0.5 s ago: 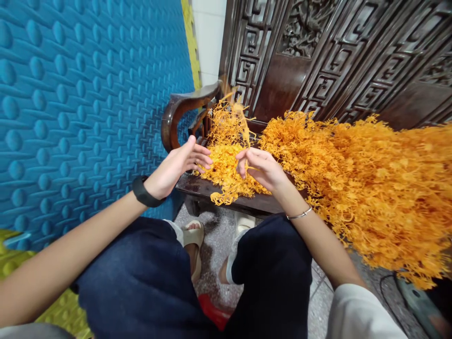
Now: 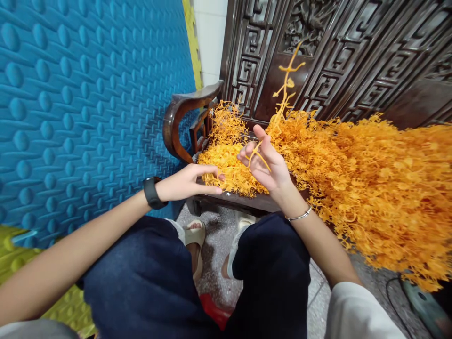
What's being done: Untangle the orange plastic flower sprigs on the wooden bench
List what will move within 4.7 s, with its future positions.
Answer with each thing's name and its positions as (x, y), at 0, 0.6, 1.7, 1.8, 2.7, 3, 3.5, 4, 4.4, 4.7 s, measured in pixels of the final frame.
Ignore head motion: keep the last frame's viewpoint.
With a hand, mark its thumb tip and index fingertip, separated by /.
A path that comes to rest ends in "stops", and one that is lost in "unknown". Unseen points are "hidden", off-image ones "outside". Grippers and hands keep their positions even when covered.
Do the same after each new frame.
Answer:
orange plastic branching stem: (280, 111) (277, 136) (204, 199) (203, 200) (203, 197) (202, 193) (204, 187) (198, 190) stops
small orange plastic flower cluster: hidden (182, 149) (201, 188) (200, 189) (199, 188) (201, 187) (203, 177) stops
left hand: (224, 193)/(226, 181) (188, 137)/(188, 139) (222, 173)/(213, 181) (222, 174)/(214, 181) (217, 184)/(209, 189) (216, 181)/(210, 184) (221, 160)/(218, 161) (215, 168)/(207, 171) (210, 165)/(202, 157) (213, 166)/(211, 160)
right hand: (264, 133)/(244, 125) (251, 161)/(235, 156) (228, 182)/(220, 191) (220, 187)/(217, 190) (215, 177)/(219, 175) (217, 177)/(217, 172) (223, 150)/(223, 147) unknown

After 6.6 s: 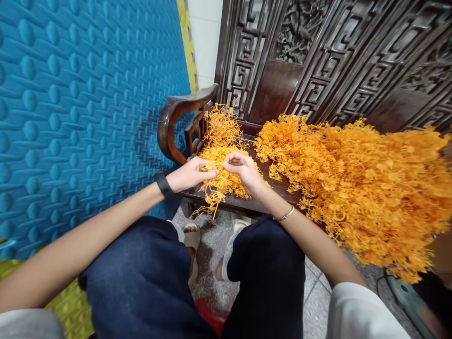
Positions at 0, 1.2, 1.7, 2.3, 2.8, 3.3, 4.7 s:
orange plastic branching stem: (213, 194) (213, 194) (212, 194) (211, 198) (208, 198) (204, 201) (202, 200)
small orange plastic flower cluster: (213, 179) (211, 174) (208, 174) (207, 173) (207, 172) (207, 171) (206, 178)
left hand: (220, 175)/(213, 181) (224, 180)/(219, 178) (218, 179)/(219, 172) (216, 180)/(217, 169) (217, 185)/(215, 166) (218, 181)/(218, 167) (219, 168)/(206, 176)
right hand: (220, 166)/(226, 166) (238, 148)/(237, 149) (235, 145)/(234, 148) (238, 148)/(237, 147) (236, 147)/(233, 144) (213, 175)/(213, 171) (232, 145)/(233, 144)

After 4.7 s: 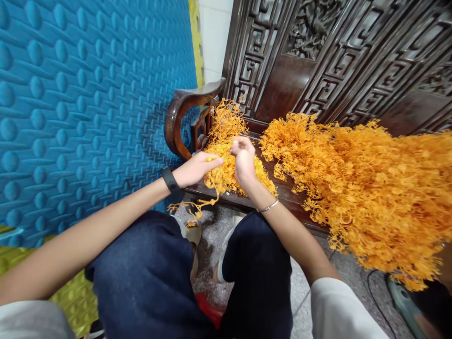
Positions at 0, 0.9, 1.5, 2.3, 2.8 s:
small orange plastic flower cluster: (213, 174) (212, 174) (206, 166) (207, 178) (203, 180)
left hand: (227, 165)/(213, 173) (223, 185)/(221, 180) (216, 173)/(214, 164) (217, 172)/(210, 175) (213, 175)/(202, 178)
right hand: (239, 142)/(240, 141) (240, 144)/(240, 143) (215, 162)/(216, 164) (216, 167)/(222, 167) (258, 143)/(260, 147)

